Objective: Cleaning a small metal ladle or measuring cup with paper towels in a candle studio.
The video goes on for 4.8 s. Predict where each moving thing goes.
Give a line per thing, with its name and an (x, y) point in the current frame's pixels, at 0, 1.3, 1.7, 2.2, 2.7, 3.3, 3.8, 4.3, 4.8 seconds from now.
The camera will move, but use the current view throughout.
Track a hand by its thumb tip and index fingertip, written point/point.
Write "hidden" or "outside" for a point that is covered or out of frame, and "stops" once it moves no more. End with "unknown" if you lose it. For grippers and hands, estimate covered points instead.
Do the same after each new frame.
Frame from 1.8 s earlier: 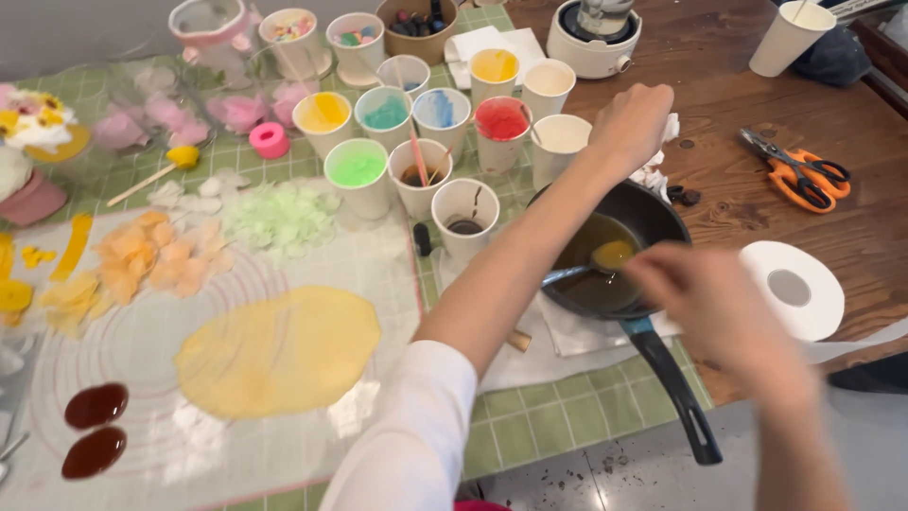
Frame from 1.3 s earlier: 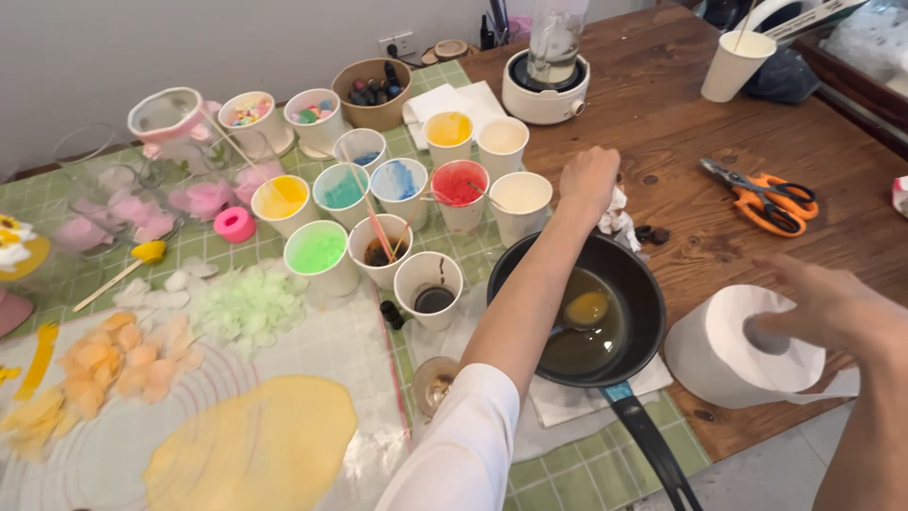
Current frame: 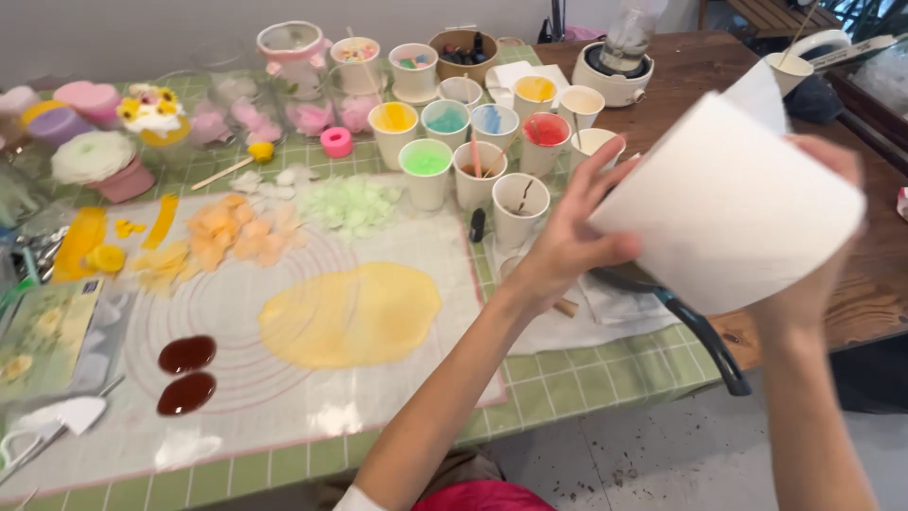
white paper towel roll: (731, 206) (541, 321) (781, 231) (722, 287) stops
small glass measuring cup with wooden handle: (528, 281) (528, 281) (528, 281) (528, 281) (528, 281) (528, 281) (528, 281) (506, 282) (528, 281)
folded white paper towel sheet: hidden (583, 398) (567, 397) (540, 408) (499, 367) (469, 295) (425, 256) (505, 246) (519, 268)
left hand: (633, 249)/(619, 140) (532, 312)/(557, 323) (513, 310)/(524, 323) (478, 294)/(499, 297) (484, 312)/(467, 273) (443, 280)/(448, 266) (404, 252)/(372, 210) (484, 263)/(498, 245) (519, 283)/(506, 248)
right hand: (726, 202)/(786, 167) (596, 254)/(605, 213) (812, 218)/(882, 154) (756, 213)/(734, 222) (508, 321)/(505, 301) (502, 313)/(483, 326) (579, 282)/(569, 291) (531, 308)/(519, 316) (545, 310)/(540, 319)

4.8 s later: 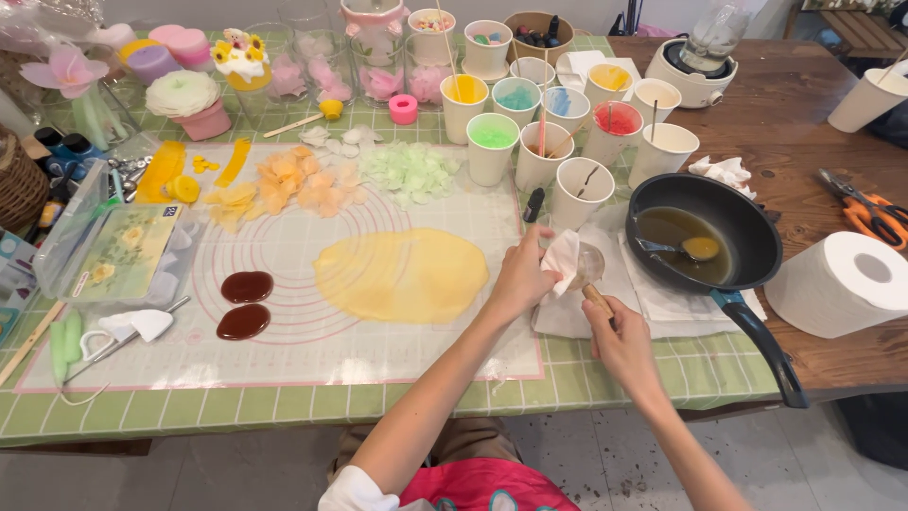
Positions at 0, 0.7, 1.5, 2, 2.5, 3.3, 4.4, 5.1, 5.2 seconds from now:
small glass measuring cup with wooden handle: (582, 264) (582, 262) (574, 240) (565, 233) (571, 236) (572, 234) (560, 245) stops
folded white paper towel sheet: (562, 258) (581, 240) (553, 248) (548, 241) (554, 240) (522, 258) (549, 240) stops
left hand: (560, 274)/(551, 237) (561, 266)/(562, 243) (553, 232)/(547, 245) (547, 248)/(550, 234) (538, 237)/(547, 230) (516, 246)/(509, 257) (538, 237)/(532, 243) (551, 236)/(553, 221) (545, 242)/(541, 217)
right hand: (584, 304)/(577, 313) (589, 301)/(584, 313) (574, 290)/(581, 281) (566, 287)/(578, 274) (571, 285)/(580, 276) (578, 284)/(587, 273) (564, 292)/(572, 294) (579, 288)/(574, 299) (577, 289)/(574, 299)

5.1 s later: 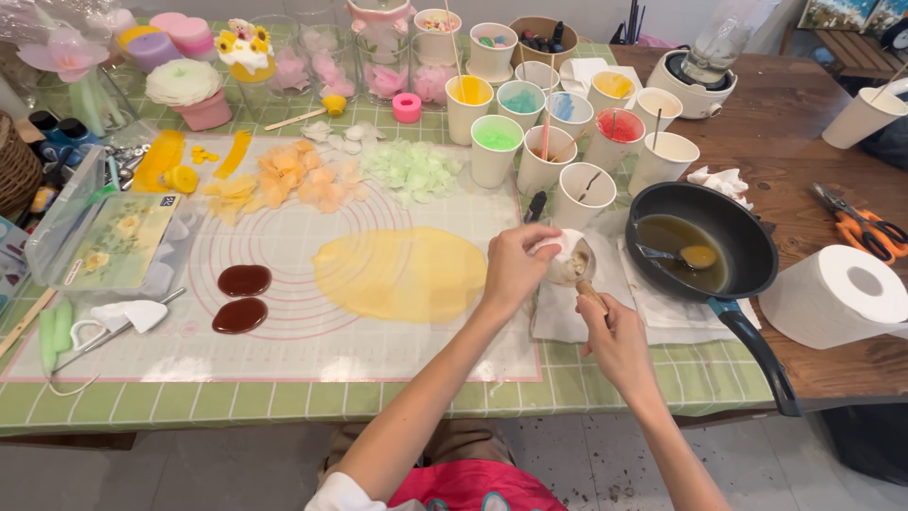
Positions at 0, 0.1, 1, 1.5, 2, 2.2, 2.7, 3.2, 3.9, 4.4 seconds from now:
small glass measuring cup with wooden handle: (575, 261) (576, 261) (573, 274) (580, 275) (577, 277) (574, 276) (570, 279) (576, 275) stops
folded white paper towel sheet: (565, 253) (558, 251) (566, 268) (577, 269) (574, 272) (571, 273) (567, 274) (557, 243) (563, 260) (572, 268)
left hand: (555, 246)/(559, 231) (549, 252)/(545, 227) (551, 269)/(551, 259) (554, 260)/(558, 259) (554, 268)/(559, 260) (552, 270)/(559, 258) (543, 272)/(551, 261) (547, 234)/(561, 227) (558, 258)/(559, 249) (558, 262)/(562, 249)
right hand: (582, 299)/(576, 310) (581, 300)/(576, 309) (577, 310)/(586, 324) (582, 314)/(586, 330) (586, 313)/(593, 313) (584, 313)/(591, 310) (583, 316)/(589, 312) (599, 309)/(596, 309) (589, 310)/(591, 312) (590, 311)/(594, 314)

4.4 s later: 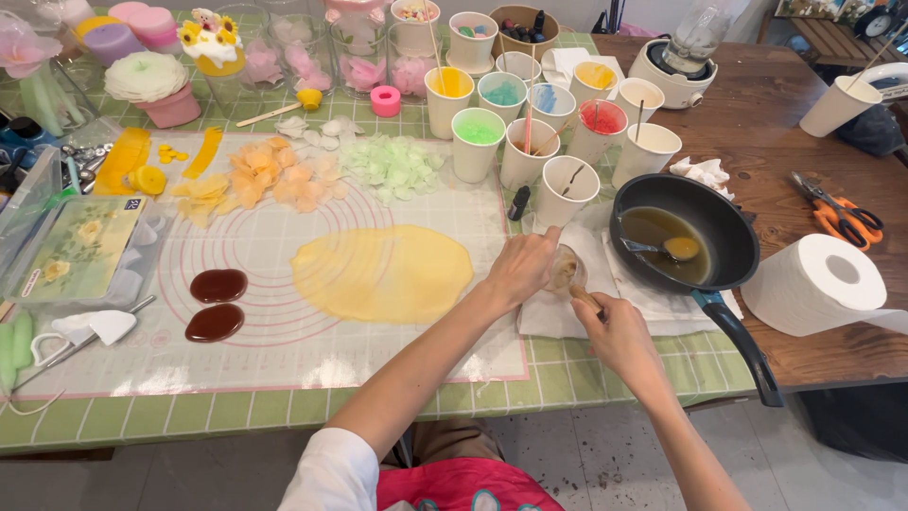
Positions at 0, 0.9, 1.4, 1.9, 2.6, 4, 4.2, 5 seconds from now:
folded white paper towel sheet: (556, 260) (546, 253) (548, 260) (549, 265) (553, 270) (562, 276) (568, 278) (563, 289)
left hand: (543, 254)/(547, 241) (547, 236)/(542, 226) (556, 264)/(555, 260) (542, 267)/(538, 258) (547, 280)/(553, 260) (553, 269)/(555, 263) (565, 274)/(569, 268) (553, 295)/(561, 296)
right hand: (575, 303)/(579, 305) (588, 293)/(576, 311) (572, 296)/(569, 312) (558, 307)/(561, 302) (558, 315)/(555, 313) (571, 304)/(560, 309) stops

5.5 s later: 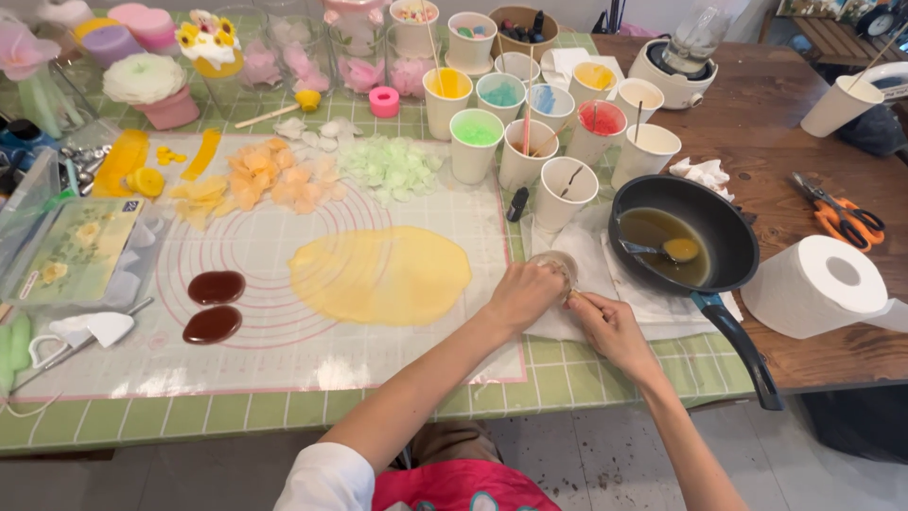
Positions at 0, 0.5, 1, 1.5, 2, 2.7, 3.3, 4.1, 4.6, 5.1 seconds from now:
white paper towel roll: (816, 287) (816, 287) (816, 287) (816, 287) (816, 287) (816, 287) (816, 287) (816, 287) (816, 287) (782, 304)
small glass measuring cup with wooden handle: (556, 274) (556, 277) (559, 278) (557, 279) (556, 273) (553, 272) (552, 271) (561, 261) (590, 259) (590, 259)
folded white paper towel sheet: (558, 281) (557, 286) (559, 286) (556, 286) (545, 273) (546, 286) (544, 286) (731, 125) (727, 168) (709, 180)
left hand: (556, 290)/(553, 289) (555, 280)/(555, 274) (558, 284)/(564, 275) (552, 287)/(560, 279) (532, 269)/(538, 261) (539, 283)/(537, 278) (529, 288)/(538, 277) (679, 144)/(685, 137) (691, 166)/(693, 163) (679, 197)/(680, 189)
right hand: (576, 306)/(561, 309) (568, 309)/(557, 307) (571, 307)/(557, 308) (572, 305)/(559, 314) (570, 300)/(558, 308) (565, 294)/(557, 307) (565, 292)/(557, 308) (563, 293)/(579, 311) (780, 231)/(771, 230) (800, 296)/(809, 256)

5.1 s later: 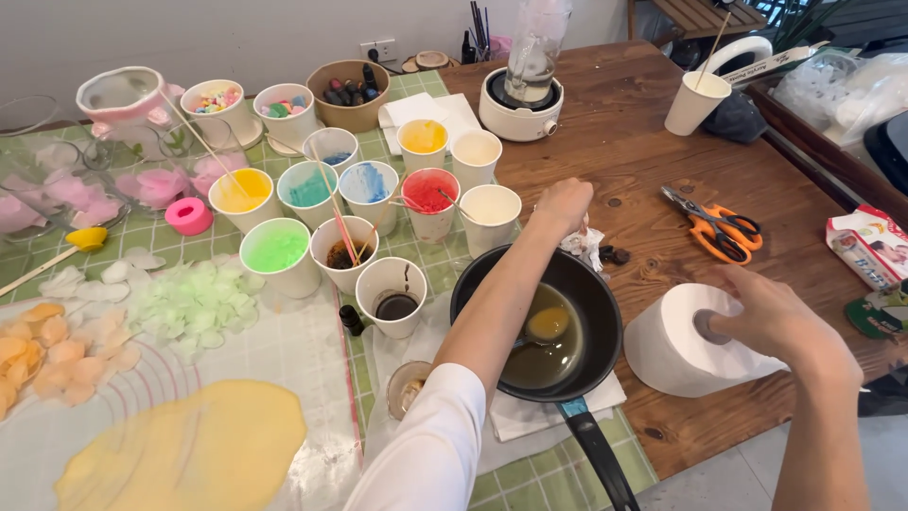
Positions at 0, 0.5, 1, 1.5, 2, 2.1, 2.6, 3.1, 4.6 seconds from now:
white paper towel roll: (695, 341) (704, 326) (754, 204) (544, 325) (804, 200) (804, 238) (719, 344) stops
small glass measuring cup with wooden handle: (411, 390) (411, 390) (411, 390) (411, 390) (411, 390) (411, 390) (411, 390) (421, 394) (351, 487)
loose white paper towel sheet: hidden hidden hidden outside (328, 486) (319, 431) (362, 390) (401, 380) (421, 351)
left hand: (579, 222)/(578, 214) (604, 190)/(596, 181) (682, 288)/(641, 129) unknown
right hand: (712, 324)/(713, 274) (730, 310)/(750, 306) (790, 216)/(793, 192) (592, 278)/(646, 241) (850, 212)/(859, 191) (831, 236)/(834, 246) (673, 312)/(662, 315) (486, 362)/(470, 376) (457, 414)/(449, 411)

